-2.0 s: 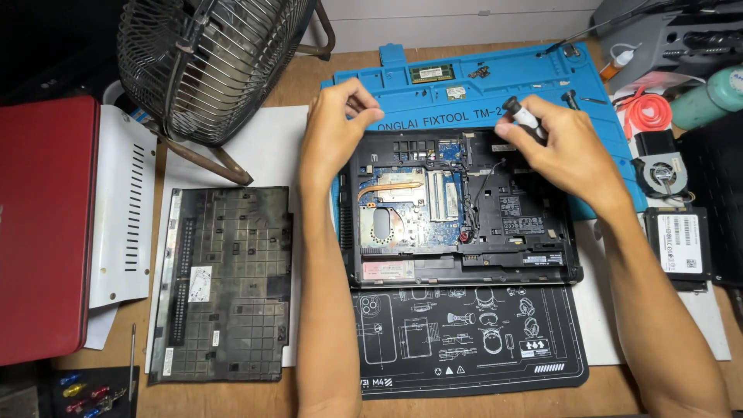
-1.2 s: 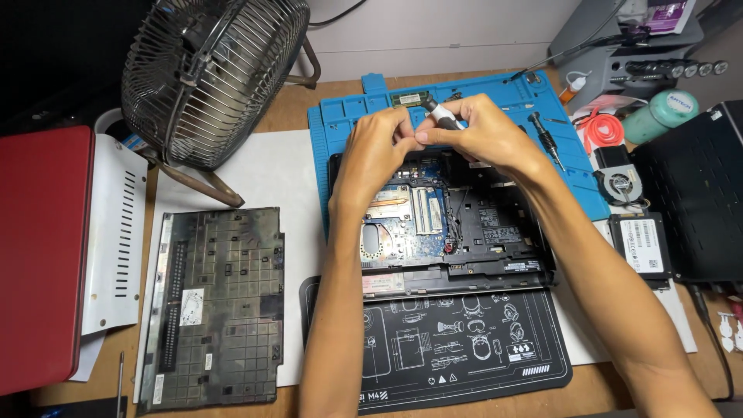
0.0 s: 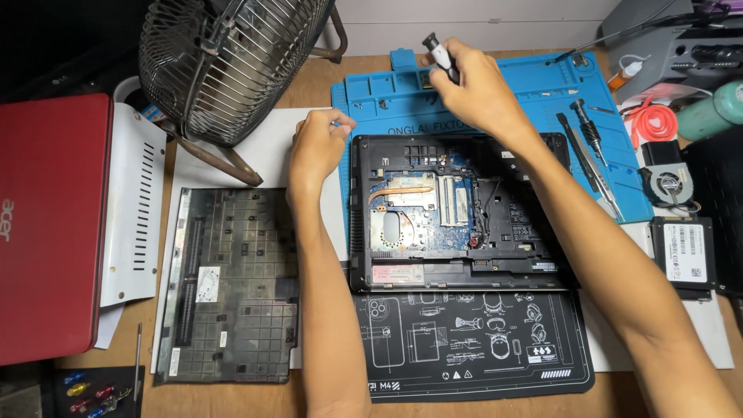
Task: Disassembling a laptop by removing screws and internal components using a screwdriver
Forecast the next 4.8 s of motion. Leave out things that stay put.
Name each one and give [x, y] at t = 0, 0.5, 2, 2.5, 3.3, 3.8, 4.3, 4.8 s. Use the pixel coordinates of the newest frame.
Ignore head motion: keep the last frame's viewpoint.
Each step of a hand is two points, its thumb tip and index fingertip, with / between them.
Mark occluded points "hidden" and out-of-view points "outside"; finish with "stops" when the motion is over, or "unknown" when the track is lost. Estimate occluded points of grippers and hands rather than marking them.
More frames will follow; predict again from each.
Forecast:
black and silver precision screwdriver: [445, 63] [509, 112] [600, 185] [578, 135] [579, 132] [576, 128] [601, 125] [605, 124]
left hand: [344, 129]/[355, 128] [368, 133]/[366, 138] [392, 126]/[374, 133] [400, 123]/[383, 131] [395, 117]/[383, 129] [396, 116]/[382, 129] [396, 90]/[379, 120] [400, 87]/[379, 122]
right hand: [436, 72]/[425, 67] [500, 122]/[501, 114] [570, 179]/[596, 170] [548, 135]/[573, 146] [548, 144]/[570, 147] [551, 143]/[576, 142] [568, 135]/[587, 133] [574, 136]/[589, 130]

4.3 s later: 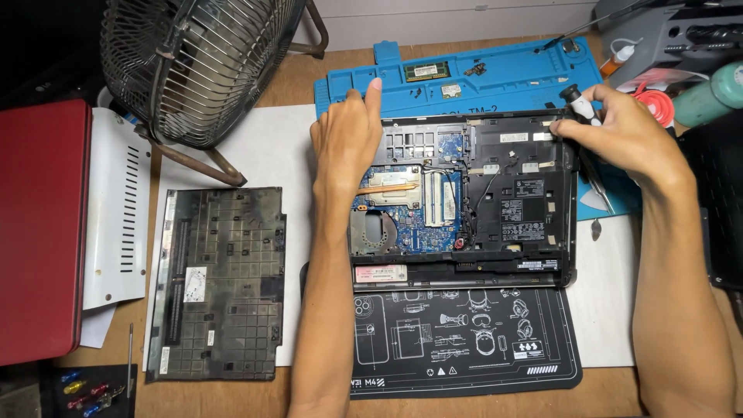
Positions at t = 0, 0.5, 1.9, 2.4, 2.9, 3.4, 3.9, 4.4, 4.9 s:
black laptop with exposed motherboard: [455, 202] [456, 201] [452, 209] [453, 209] [455, 208] [465, 243] [464, 243] [463, 247] [457, 246]
black and silver precision screwdriver: [589, 114] [592, 114] [566, 128] [559, 128] [610, 111] [619, 117] [580, 125] [557, 130] [545, 121]
left hand: [374, 84]/[362, 115] [377, 81]/[361, 117] [370, 120]/[352, 128] [346, 99]/[341, 132] [282, 64]/[341, 117] [376, 205]/[376, 186] [394, 195]/[371, 190] [393, 190]/[369, 182] [387, 163]/[368, 180]
right hand: [554, 126]/[575, 123] [560, 126]/[576, 120] [532, 138]/[556, 135] [532, 141]/[557, 131] [570, 130]/[578, 120] [589, 135]/[569, 123] [549, 137]/[559, 116] [531, 145]/[543, 137] [518, 127]/[546, 119]

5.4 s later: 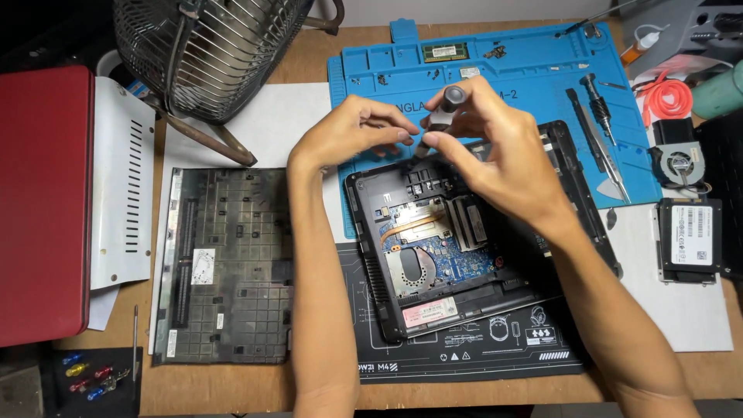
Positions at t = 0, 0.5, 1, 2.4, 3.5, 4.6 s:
left hand: [409, 135]/[419, 135] [408, 139]/[418, 136] [413, 150]/[423, 139] [425, 153]/[439, 153] [419, 153]/[427, 140] [417, 151]/[427, 138]
right hand: [425, 139]/[431, 110] [442, 123]/[453, 99] [437, 129]/[446, 105] [420, 143]/[443, 120] [424, 125]/[421, 94] [412, 135]/[414, 103]

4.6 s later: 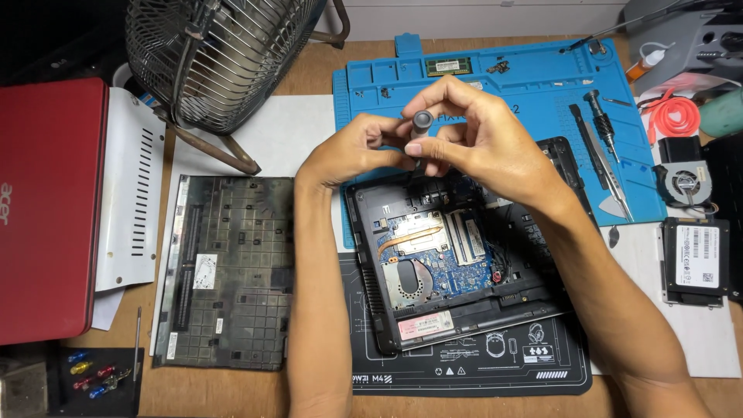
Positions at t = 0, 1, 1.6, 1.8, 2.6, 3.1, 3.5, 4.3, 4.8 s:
black and silver precision screwdriver: [419, 137] [422, 133] [422, 133] [419, 135] [421, 131] [424, 124] [454, 107] [597, 42] [624, 50]
left hand: [416, 164]/[425, 151] [416, 159]/[430, 145] [415, 167]/[430, 143] [415, 165]/[428, 155] [416, 161]/[430, 150] [418, 178]/[430, 144] [421, 165]/[423, 155] [422, 94]/[448, 98] [448, 105]/[453, 104]
right hand: [408, 150]/[410, 118] [418, 136]/[415, 114] [411, 139]/[409, 126] [411, 141]/[412, 119] [416, 134]/[417, 108] [416, 130]/[408, 118] [452, 100]/[446, 83] [608, 19]/outside [660, 3]/outside

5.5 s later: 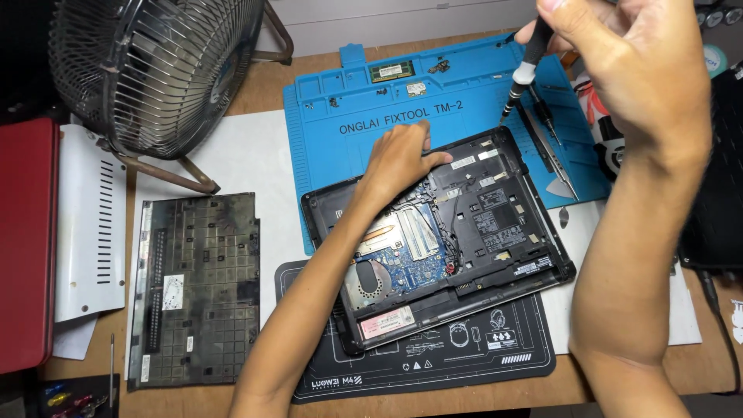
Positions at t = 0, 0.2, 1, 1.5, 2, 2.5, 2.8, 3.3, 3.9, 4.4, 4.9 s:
black and silver precision screwdriver: [531, 60] [525, 61] [524, 86] [442, 122] [436, 134] [429, 135] [430, 135] [464, 130] [507, 134] [446, 135] [435, 142]
left hand: [455, 162]/[425, 152] [453, 155]/[421, 151] [388, 147]/[379, 161] [300, 183]/[313, 189] [302, 183]/[308, 197] [295, 180]/[308, 199] [296, 186]/[308, 219] [295, 187]/[294, 220] [221, 202]/[295, 229] [317, 182]/[315, 202] [324, 185]/[319, 191]
right hand: outside/[544, 25] [535, 4]/[535, 12] [492, 38]/[489, 41] [431, 147]/[433, 126] [419, 151]/[439, 158] [408, 153]/[438, 164] [406, 149]/[437, 159] [436, 170]/[444, 154] [468, 173]/[458, 152] [453, 150]/[443, 151] [445, 156]/[439, 152]

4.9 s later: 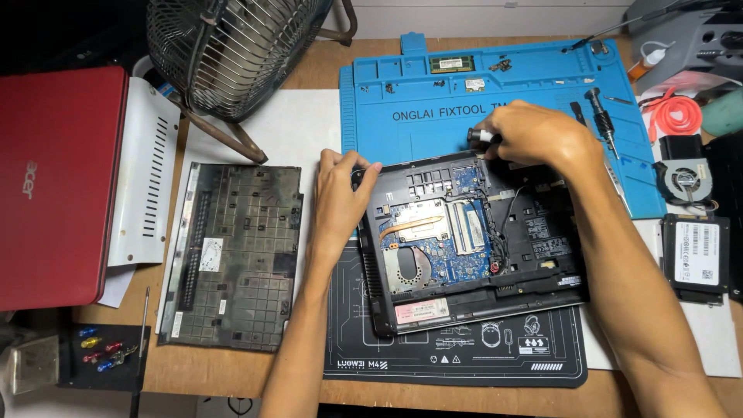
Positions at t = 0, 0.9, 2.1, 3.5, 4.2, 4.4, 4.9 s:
black laptop with exposed motherboard: [483, 239] [480, 236] [488, 223] [477, 226] [476, 238] [477, 239] [469, 238]
black and silver precision screwdriver: [490, 138] [593, 357] [559, 352] [572, 182] [562, 189] [568, 180] [480, 63]
left hand: [376, 166]/[368, 172] [487, 156]/[463, 161] [496, 138]/[463, 153] [385, 177]/[384, 195] [382, 183]/[370, 207] [384, 185]/[361, 199] [401, 83]/[404, 98]
right hand: [499, 153]/[491, 149] [537, 337]/[512, 326] [538, 308]/[534, 337] [540, 176]/[581, 206] [544, 191]/[564, 208] [543, 181]/[567, 203] [464, 76]/[459, 58]

